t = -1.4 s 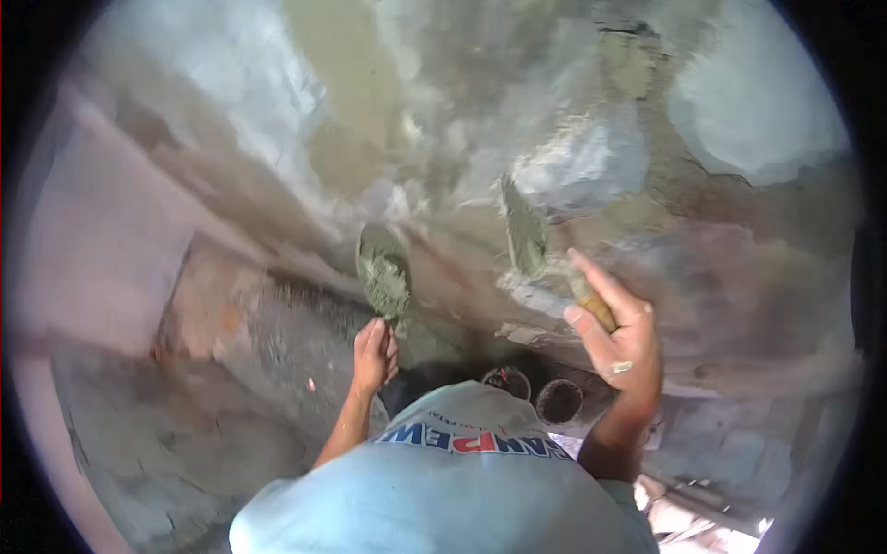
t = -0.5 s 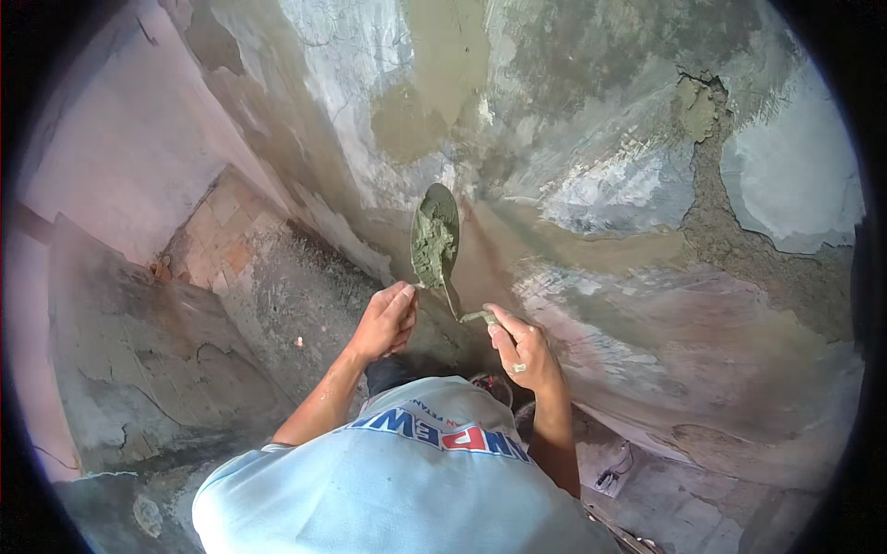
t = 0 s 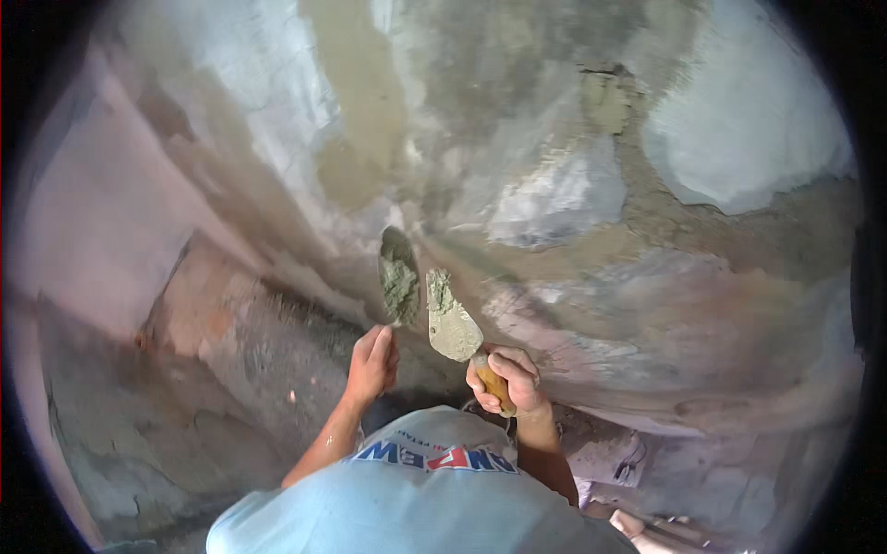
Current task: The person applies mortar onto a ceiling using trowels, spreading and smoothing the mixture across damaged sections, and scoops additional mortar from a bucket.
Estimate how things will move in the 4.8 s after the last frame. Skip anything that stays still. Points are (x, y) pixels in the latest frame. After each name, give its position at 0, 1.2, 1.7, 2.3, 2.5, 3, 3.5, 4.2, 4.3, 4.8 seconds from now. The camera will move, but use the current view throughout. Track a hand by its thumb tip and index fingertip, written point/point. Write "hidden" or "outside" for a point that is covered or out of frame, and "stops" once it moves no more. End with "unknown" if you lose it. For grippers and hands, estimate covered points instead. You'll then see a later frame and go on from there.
pointed trowel with wooden handle: (459, 335) (597, 189) (612, 190) (600, 225) (624, 208) (591, 234) (616, 197) (436, 325) (431, 324) (418, 339)
right hand: (494, 356)/(470, 368) (589, 275)/(616, 235) (610, 277)/(627, 236) (610, 295)/(615, 262) (613, 277)/(634, 248) (602, 307)/(615, 273) (614, 266)/(634, 233) (483, 349)/(472, 328) (474, 346)/(462, 330) (462, 346)/(441, 353)

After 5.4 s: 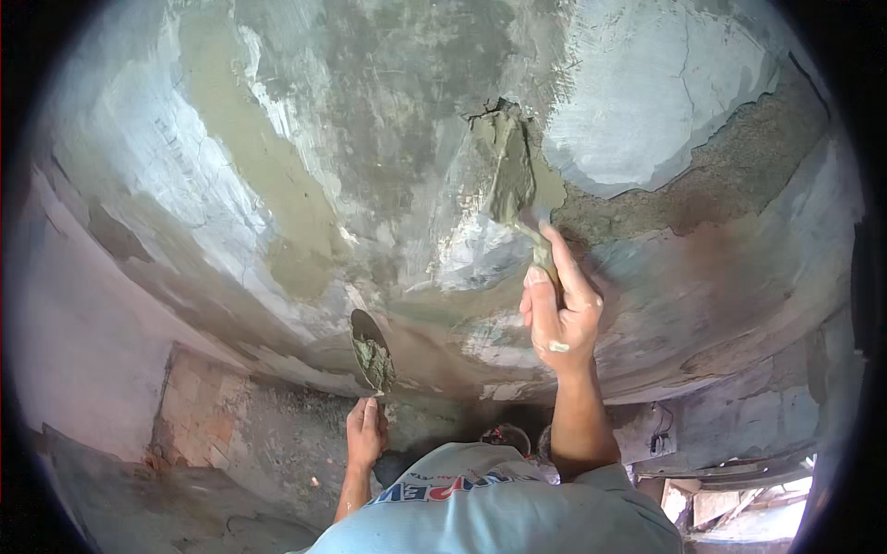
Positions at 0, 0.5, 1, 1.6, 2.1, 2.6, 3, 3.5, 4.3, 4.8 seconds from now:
oval-bladed trowel: (371, 353) (367, 350) (372, 356) (366, 357) (367, 356) (375, 358) (381, 356) (373, 364) (355, 350) (354, 349)
pointed trowel with wooden handle: (514, 187) (502, 183) (493, 183) (494, 224) (440, 320) (424, 379) (426, 399) (454, 354) (546, 167) (567, 217)
left hand: (372, 400)/(379, 417) (366, 392)/(372, 411) (369, 398)/(374, 417) (365, 399)/(372, 417) (366, 402)/(379, 416) (368, 403)/(382, 420) (376, 399)/(384, 417) (375, 408)/(384, 426) (352, 395)/(362, 412) (341, 390)/(349, 406)
right hand: (534, 276)/(541, 234) (513, 265)/(530, 215) (508, 270)/(518, 226) (522, 293)/(529, 246) (478, 354)/(471, 324) (469, 380)/(458, 366) (466, 399)/(458, 393) (495, 371)/(481, 389) (557, 251)/(562, 211) (574, 291)/(581, 253)

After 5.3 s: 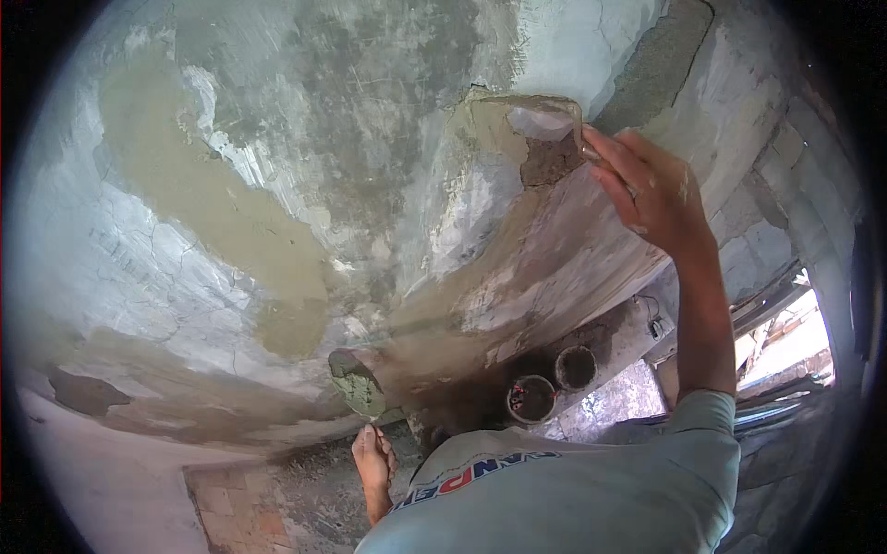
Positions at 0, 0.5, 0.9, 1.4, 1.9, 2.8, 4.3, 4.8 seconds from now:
oval-bladed trowel: (358, 385) (364, 382) (361, 386) (368, 379) (373, 380) (390, 372) (404, 369) (415, 368)
pointed trowel with wooden handle: (554, 108) (558, 102) (551, 129) (574, 137) (575, 139) (554, 61) (593, 142) (469, 343)
left hand: (366, 427)/(380, 437) (369, 423)/(382, 433) (366, 427)/(379, 437) (372, 421)/(385, 431) (377, 423)/(389, 433) (391, 416)/(401, 427) (406, 419)/(419, 430) (429, 416)/(445, 429)
right hand: (599, 169)/(591, 133) (595, 179)/(598, 144) (589, 193)/(587, 163) (600, 207)/(602, 179) (608, 198)/(609, 176) (656, 99)/(686, 110) (654, 196)/(639, 167) (521, 339)/(508, 332)

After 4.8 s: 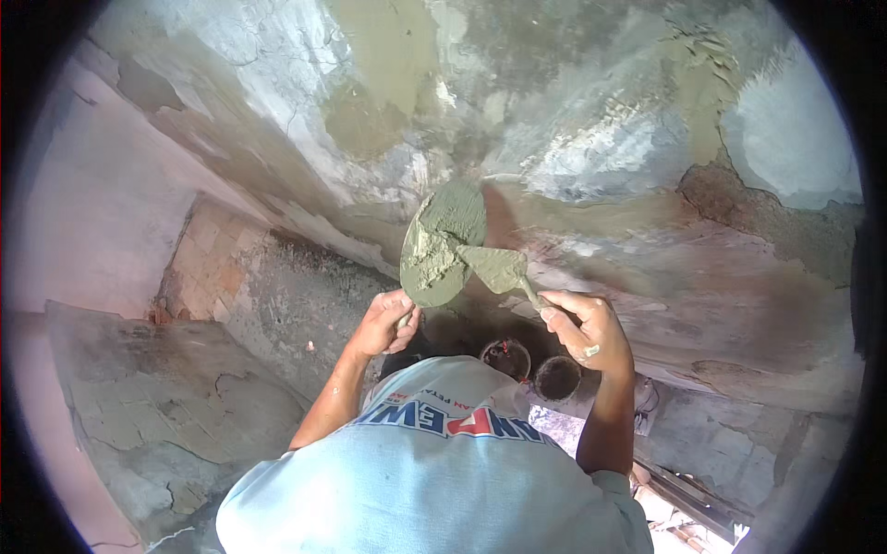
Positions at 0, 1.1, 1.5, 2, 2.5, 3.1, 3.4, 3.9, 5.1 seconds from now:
oval-bladed trowel: (441, 247) (465, 253) (468, 256) (466, 255) (457, 259) (469, 262) (479, 260) (466, 259) (455, 235)
pointed trowel with wooden handle: (504, 270) (740, 163) (777, 107) hidden hidden hidden (802, 86) hidden (663, 150)
left hand: (411, 296)/(413, 320) (438, 307)/(435, 333) (440, 305)/(442, 326) (438, 306)/(441, 325) (437, 310)/(440, 329) (443, 310)/(445, 328) (447, 308)/(447, 328) (443, 306)/(444, 327) (416, 276)/(413, 298)
right hand: (548, 313)/(544, 296) (729, 253)/(753, 229) (818, 207)/(822, 173) (817, 126)/(826, 141) unknown

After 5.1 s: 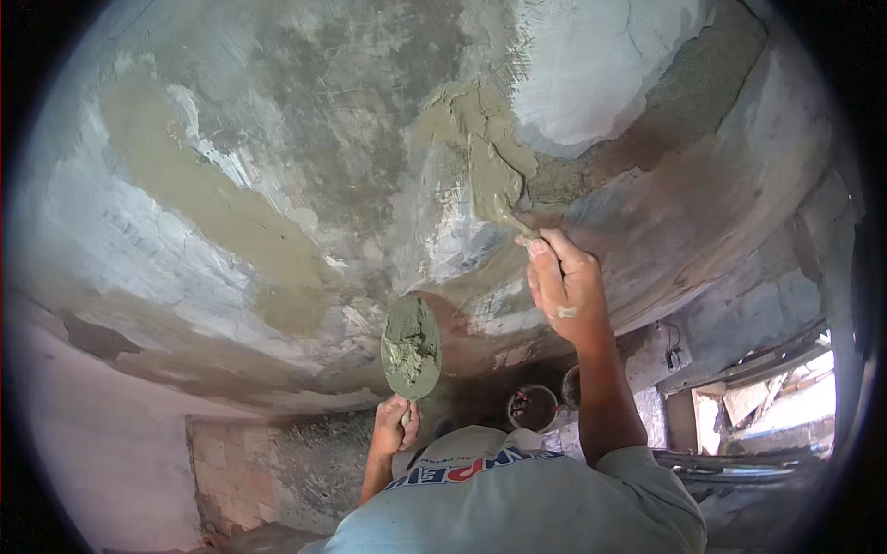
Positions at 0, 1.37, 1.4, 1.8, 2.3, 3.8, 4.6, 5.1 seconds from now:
oval-bladed trowel: (410, 349) (402, 353) (402, 353) (407, 351) (406, 345) (430, 339) (412, 334) (402, 348)
pointed trowel with wooden handle: (498, 188) (505, 160) (502, 158) (520, 206) (511, 245) (563, 202) (554, 157) (571, 159)
right hand: (534, 248)/(529, 251) (533, 238)/(537, 237) (531, 232)/(534, 231) (540, 261)/(537, 269) (532, 297)/(531, 296) (572, 261)/(586, 247) (584, 214)/(593, 203) (595, 217)/(603, 207)

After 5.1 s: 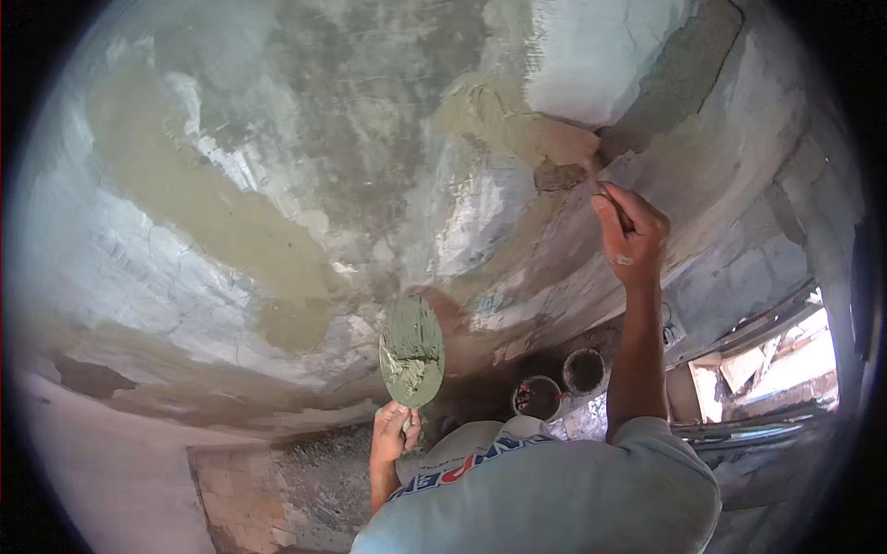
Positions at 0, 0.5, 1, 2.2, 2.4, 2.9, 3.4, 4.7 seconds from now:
oval-bladed trowel: (412, 352) (406, 352) (422, 348) (432, 336) (428, 335) (424, 326) (425, 328) (393, 348)
pointed trowel with wooden handle: (572, 147) (535, 149) (564, 177) (541, 239) (496, 319) (478, 310) (552, 191) (580, 74)
left hand: (405, 404)/(415, 417) (399, 405)/(409, 416) (412, 400)/(422, 412) (433, 392)/(447, 411) (434, 390)/(447, 402) (437, 382)/(452, 390) (436, 382)/(450, 399) (409, 396)/(426, 408)
right hand: (600, 202)/(607, 192) (583, 195)/(585, 186) (593, 227)/(589, 226) (563, 285)/(560, 280) (544, 332)/(539, 325) (523, 334)/(521, 319) (563, 246)/(579, 226) (639, 112)/(634, 105)

